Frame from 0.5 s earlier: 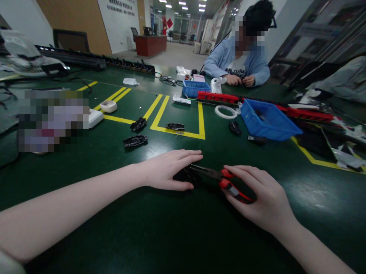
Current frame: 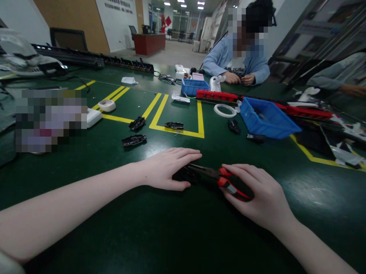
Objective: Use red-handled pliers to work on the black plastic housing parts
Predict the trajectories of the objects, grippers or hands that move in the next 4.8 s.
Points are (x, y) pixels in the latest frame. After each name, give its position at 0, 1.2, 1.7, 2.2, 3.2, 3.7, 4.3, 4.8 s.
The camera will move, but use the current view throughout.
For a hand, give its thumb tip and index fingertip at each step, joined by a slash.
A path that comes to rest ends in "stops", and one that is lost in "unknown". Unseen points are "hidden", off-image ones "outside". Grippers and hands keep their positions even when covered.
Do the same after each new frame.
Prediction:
red-handled pliers: (220, 177) (219, 177) (219, 181) (218, 182) (215, 183) (213, 189) stops
black plastic housing part: (187, 174) (184, 175) (184, 175) (183, 174) (183, 174) (179, 179) stops
left hand: (189, 183)/(205, 156) (190, 186)/(204, 154) (190, 183)/(204, 154) (188, 183)/(204, 156) (192, 186)/(200, 152) (188, 194)/(182, 175) stops
right hand: (227, 185)/(223, 167) (227, 186)/(222, 167) (227, 189)/(221, 171) (226, 189)/(219, 171) (223, 193)/(218, 174) (221, 199)/(215, 179) stops

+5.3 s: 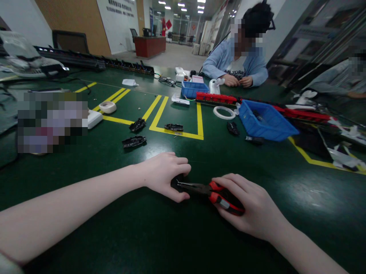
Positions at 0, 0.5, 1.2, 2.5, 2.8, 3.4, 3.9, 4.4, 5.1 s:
left hand: (187, 197)/(181, 179) (186, 199)/(181, 179) (189, 193)/(188, 174) (188, 193)/(186, 175) stops
right hand: (220, 201)/(212, 181) (225, 198)/(215, 180) (224, 197)/(216, 178) (225, 197)/(216, 178) (224, 195)/(216, 176) (223, 196)/(215, 178) (224, 195)/(216, 176) stops

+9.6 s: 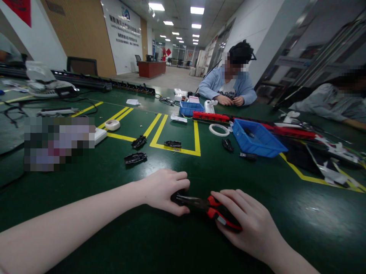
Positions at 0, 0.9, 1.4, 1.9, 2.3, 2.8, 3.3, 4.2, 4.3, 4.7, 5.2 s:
red-handled pliers: (209, 207) (212, 205) (215, 200) (215, 200) (216, 199) (217, 198) (219, 200) (218, 201) stops
black plastic housing part: (178, 198) (179, 193) (181, 190) (181, 191) (181, 192) (181, 192) (180, 194) stops
left hand: (187, 212)/(182, 193) (188, 211)/(188, 188) (188, 204)/(187, 188) (189, 207)/(193, 185) (190, 207)/(191, 192) (190, 205)/(192, 192) (189, 207)/(191, 193) (189, 208)/(191, 191) (189, 208)/(192, 190) (189, 211)/(192, 193) (187, 211)/(192, 191)
right hand: (221, 212)/(212, 192) (224, 211)/(216, 192) (225, 208)/(219, 189) (226, 206)/(220, 187) (225, 205)/(220, 187) (226, 205)/(219, 190) (225, 206)/(221, 188) (223, 209)/(221, 189) (223, 210)/(221, 189) (224, 212)/(222, 192) (220, 212)/(220, 194)

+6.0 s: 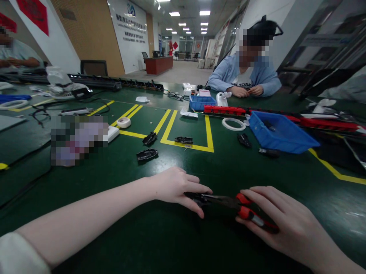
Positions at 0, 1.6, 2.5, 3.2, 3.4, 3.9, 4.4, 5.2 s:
red-handled pliers: (239, 205) hidden (251, 203) (228, 190) (227, 192) (228, 194) (224, 198) (222, 203)
black plastic housing part: (196, 198) (198, 191) (193, 191) (196, 193) (197, 193) (198, 197) (198, 199) (198, 200)
left hand: (203, 218)/(212, 192) (203, 201)/(214, 182) (205, 203)/(213, 186) (205, 203)/(215, 187) (206, 201)/(216, 186) (209, 211)/(219, 190) (211, 217)/(221, 187) (211, 228)/(198, 195)

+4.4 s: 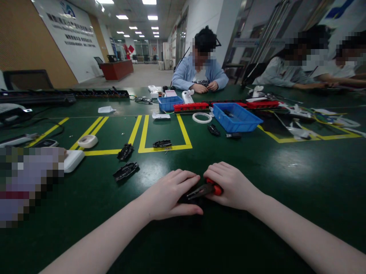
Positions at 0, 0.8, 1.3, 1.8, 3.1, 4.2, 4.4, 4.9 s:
red-handled pliers: (209, 188) (209, 193) (209, 197) (209, 198) (210, 193) (210, 190) (210, 186) (214, 178)
black plastic housing part: (188, 199) (188, 200) (188, 205) (188, 207) (186, 203) (184, 197) (186, 196) (187, 191)
left hand: (203, 212)/(204, 179) (205, 222)/(187, 194) (203, 226)/(189, 201) (205, 231)/(191, 203) (193, 208)/(202, 189) (200, 207)/(193, 189) (200, 204)/(190, 192) (195, 195)/(190, 185)
right hand: (202, 192)/(206, 184) (208, 194)/(208, 191) (207, 199)/(208, 194) (206, 202)/(208, 195) (209, 195)/(211, 191) (207, 192)/(211, 190) (207, 189)/(210, 186) (212, 181)/(215, 178)

